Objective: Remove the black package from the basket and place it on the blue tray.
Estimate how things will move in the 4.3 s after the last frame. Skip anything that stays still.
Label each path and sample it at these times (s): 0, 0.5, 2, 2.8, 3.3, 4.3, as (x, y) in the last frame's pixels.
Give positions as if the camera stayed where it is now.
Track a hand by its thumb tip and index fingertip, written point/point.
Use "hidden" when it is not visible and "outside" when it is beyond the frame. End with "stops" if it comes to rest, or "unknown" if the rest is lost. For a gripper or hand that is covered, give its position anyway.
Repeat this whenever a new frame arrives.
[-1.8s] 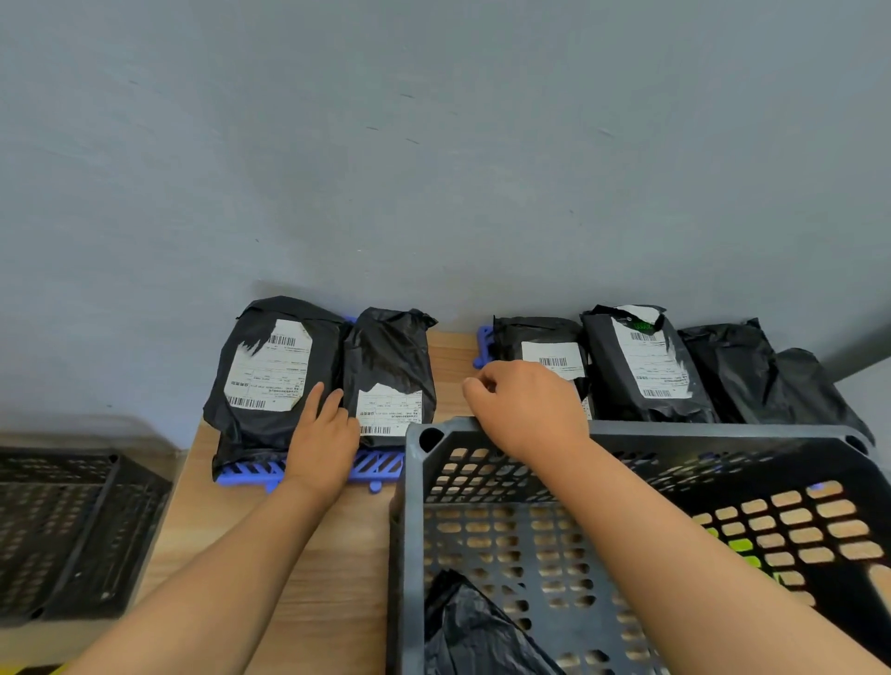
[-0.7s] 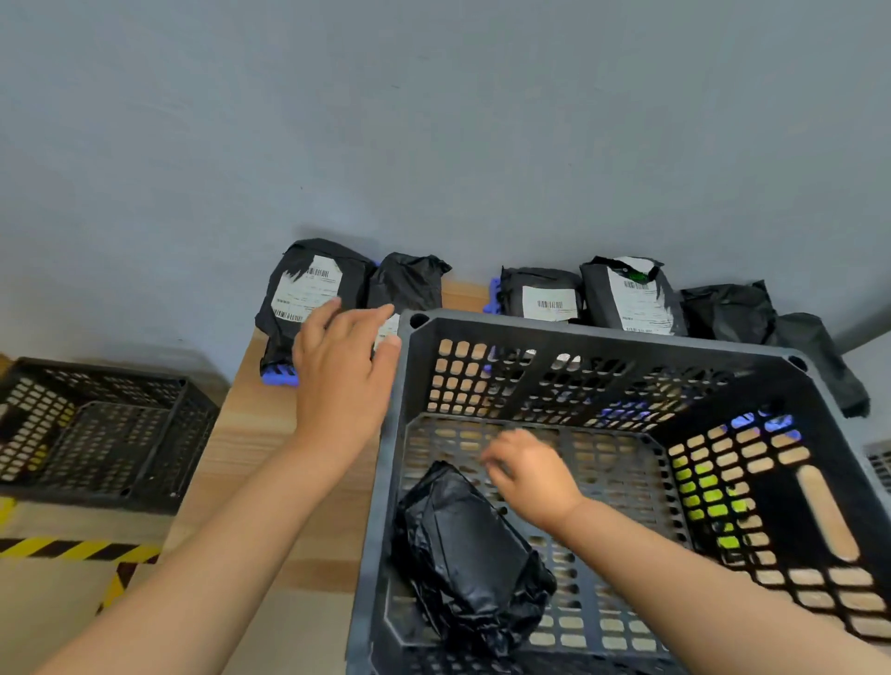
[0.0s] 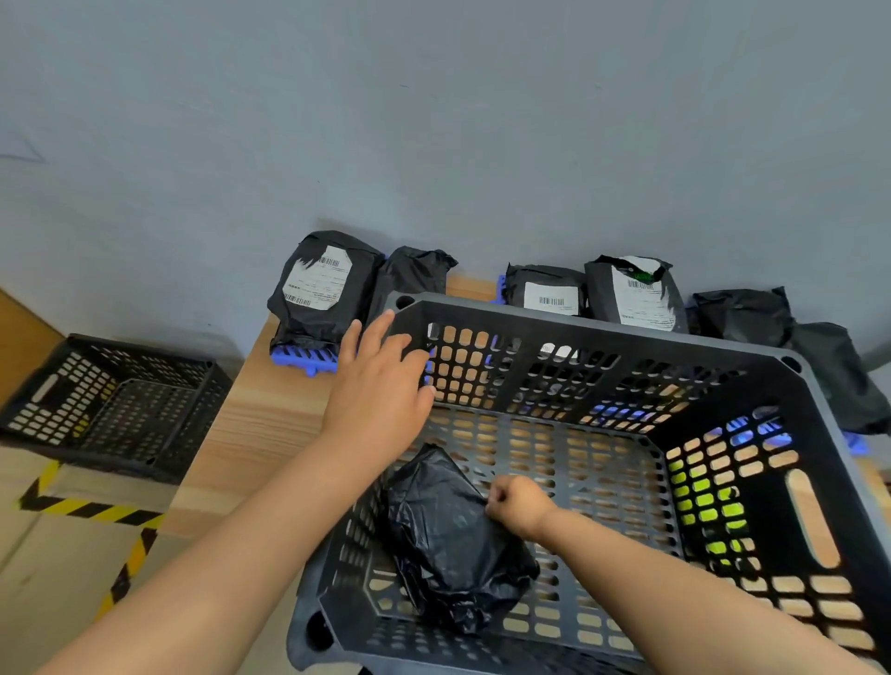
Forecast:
black plastic package with white label: (454, 540) (498, 458) (489, 280) (410, 285) (407, 286) (424, 273)
left hand: (429, 381)/(423, 354) (479, 429)/(463, 382) (440, 286)/(421, 242) (388, 284)/(365, 271) (402, 312)/(399, 276) (419, 230)/(428, 222)
right hand: (490, 507)/(497, 510) (545, 446)/(547, 447) (508, 293)/(498, 284) (490, 271)/(478, 269) (492, 268)/(480, 270) (502, 255)/(490, 256)

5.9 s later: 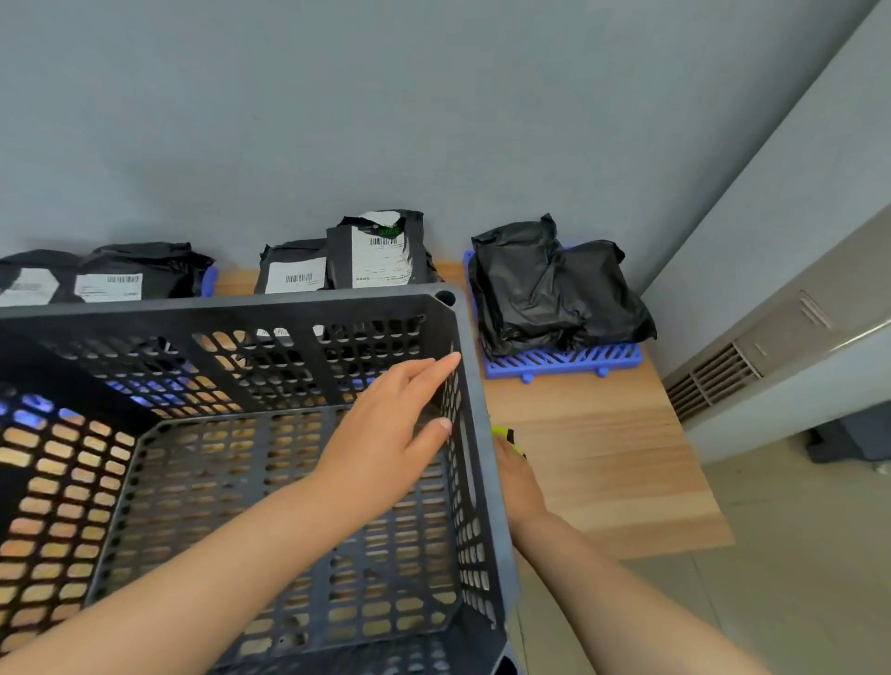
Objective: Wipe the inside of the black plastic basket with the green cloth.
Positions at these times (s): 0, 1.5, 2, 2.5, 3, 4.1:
green cloth: (505, 438) (471, 272) (344, 285) (141, 298) outside outside
left hand: (449, 413)/(459, 344) (388, 397)/(406, 328) (194, 368)/(206, 302) outside outside outside
right hand: (465, 469)/(466, 428) (479, 312)/(469, 256) (359, 334)/(332, 249) (160, 345)/(114, 263) (17, 362)/outside outside

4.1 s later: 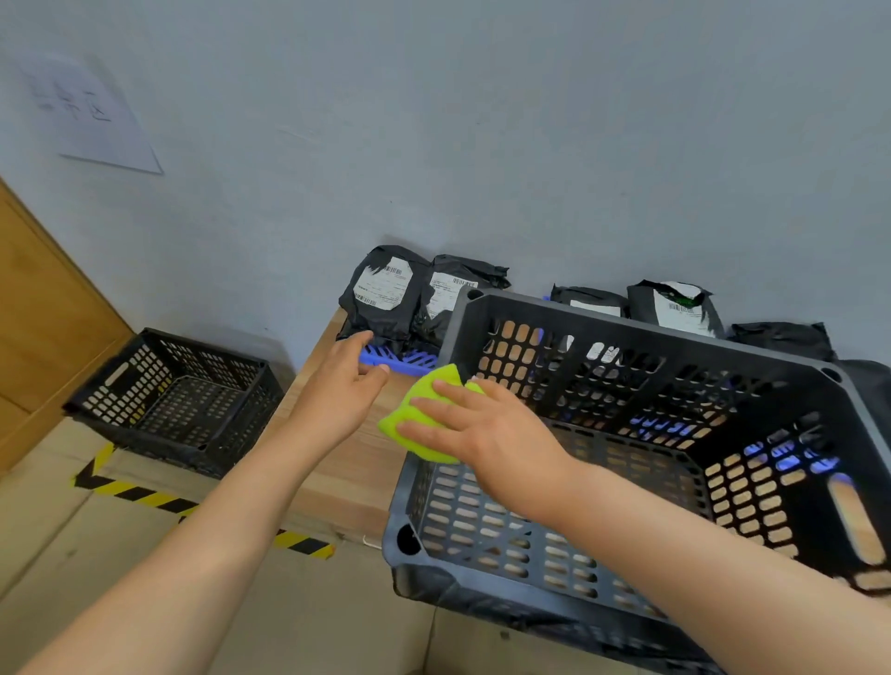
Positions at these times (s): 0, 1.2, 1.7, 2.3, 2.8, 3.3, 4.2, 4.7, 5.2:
green cloth: (426, 413) (451, 324) (490, 291) (662, 325) (778, 352) (827, 376) outside outside (754, 638)
left hand: (384, 361)/(372, 326) (409, 343)/(397, 306) (449, 342)/(440, 302) (601, 355)/(610, 309) (697, 379)/(710, 324) (700, 403)/(702, 365) (669, 454)/(665, 400) (586, 470)/(580, 413) (496, 445)/(488, 405)
right hand: (470, 450)/(402, 421) (484, 357)/(438, 320) (508, 321)/(492, 272) (673, 372)/(668, 304) (804, 389)/(791, 337) (873, 400)/(817, 350) outside/(869, 494) outside outside/(750, 620)

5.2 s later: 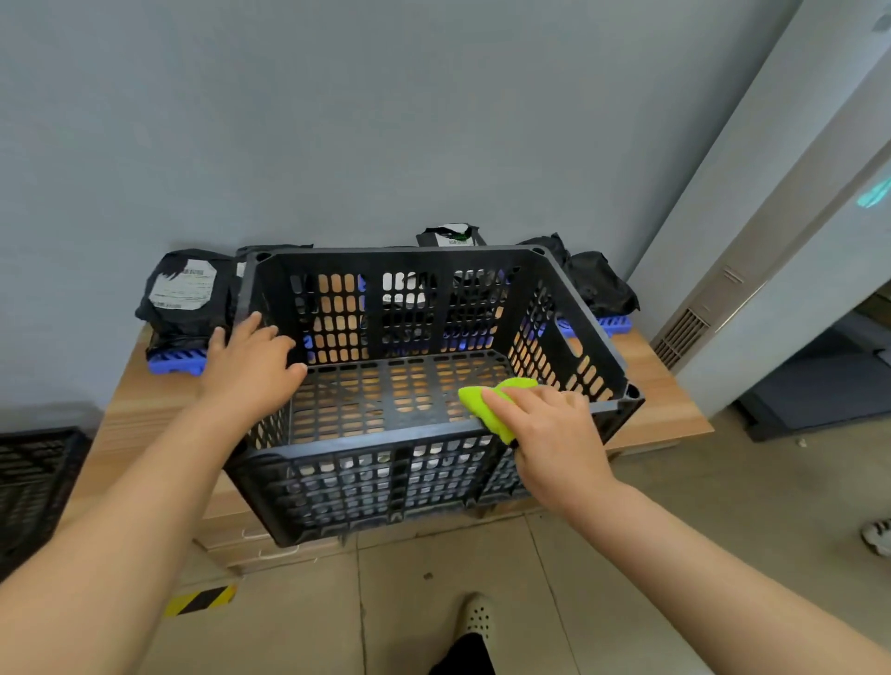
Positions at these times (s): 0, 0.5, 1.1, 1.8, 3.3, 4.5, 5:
green cloth: (496, 404) (350, 428) (373, 428) (550, 401) (554, 273) (475, 305) (497, 328)
left hand: (303, 358)/(292, 333) (294, 352)/(289, 343) (292, 355)/(286, 350) (309, 352)/(298, 335) (448, 290)/(444, 252) (473, 287)/(466, 271) (496, 319)/(483, 312)
right hand: (528, 447)/(490, 394) (342, 488)/(332, 412) (364, 474)/(349, 422) (567, 426)/(533, 387) (565, 275)/(539, 267) (477, 306)/(465, 290) (521, 237)/(508, 236)

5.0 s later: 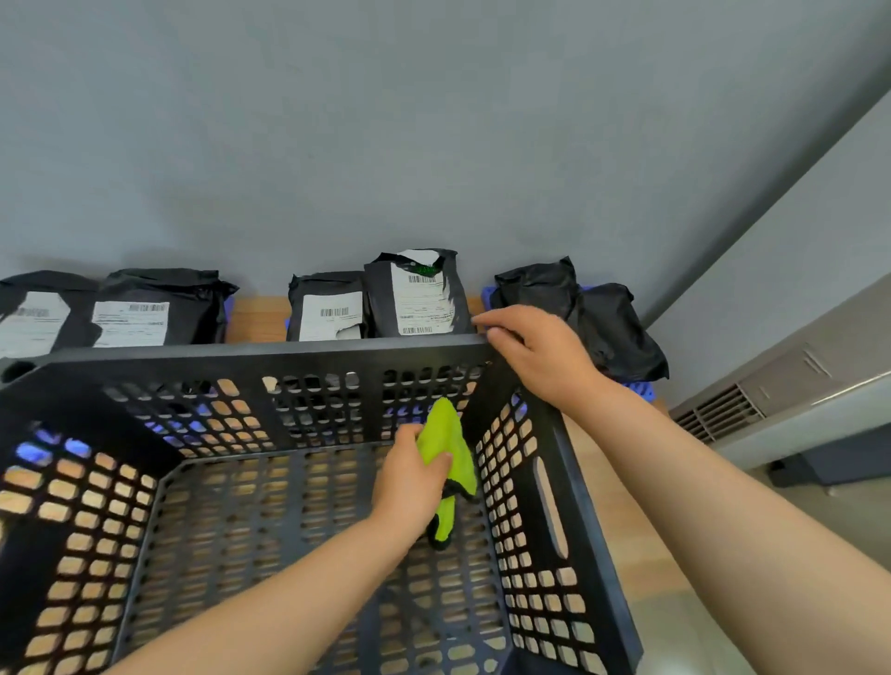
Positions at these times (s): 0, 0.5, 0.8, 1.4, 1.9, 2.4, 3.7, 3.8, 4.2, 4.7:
green cloth: (445, 459) (480, 452) (492, 435) (523, 396) (499, 462) (491, 477) (500, 525) (502, 526) (541, 529) (523, 559)
left hand: (445, 447)/(429, 428) (486, 459)/(489, 440) (489, 432)/(500, 415) (529, 419)/(511, 366) (498, 484)/(488, 442) (486, 486)/(504, 464) (505, 548)/(506, 500) (506, 549)/(509, 501) (545, 562)/(531, 485) (524, 609)/(520, 534)
right hand: (492, 327)/(474, 318) (485, 325)/(467, 330) (486, 327)/(467, 330) (498, 323)/(471, 330) (498, 319)/(473, 329) (498, 319)/(474, 330) (497, 326)/(474, 334) (497, 326)/(474, 335) (498, 328)/(475, 336) (475, 327)/(487, 337)

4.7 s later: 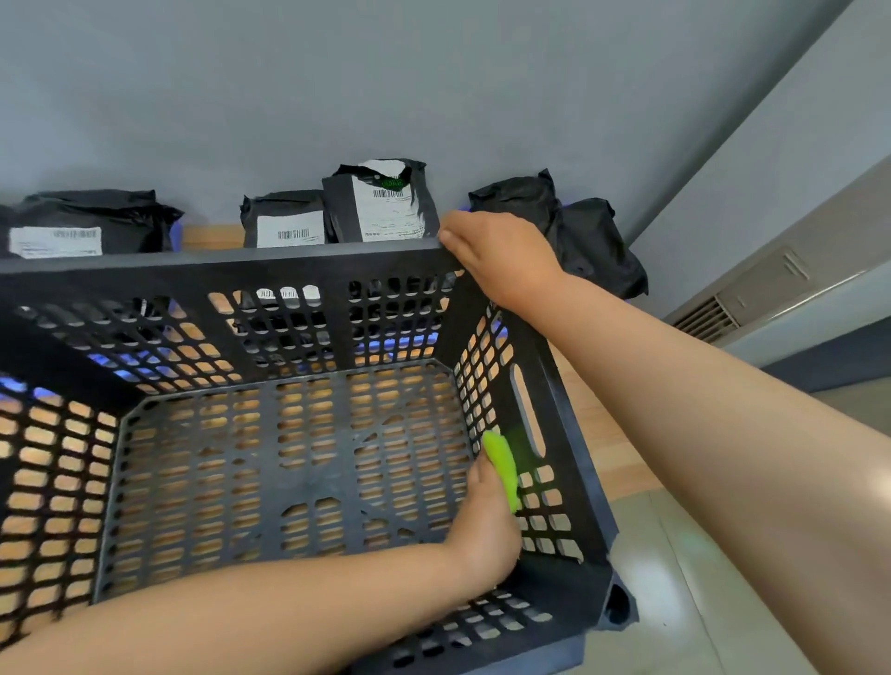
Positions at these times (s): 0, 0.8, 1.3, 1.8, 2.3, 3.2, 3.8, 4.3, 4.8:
green cloth: (501, 468) (534, 504) (563, 509) (541, 508) (499, 548) (552, 567) (480, 334) (492, 335) (505, 399)
left hand: (503, 512)/(498, 445) (528, 550)/(529, 507) (549, 542)/(538, 454) (513, 524)/(508, 502) (462, 548)/(468, 551) (532, 560)/(567, 536) (481, 339)/(461, 305) (488, 380)/(487, 313) (467, 448)/(509, 383)

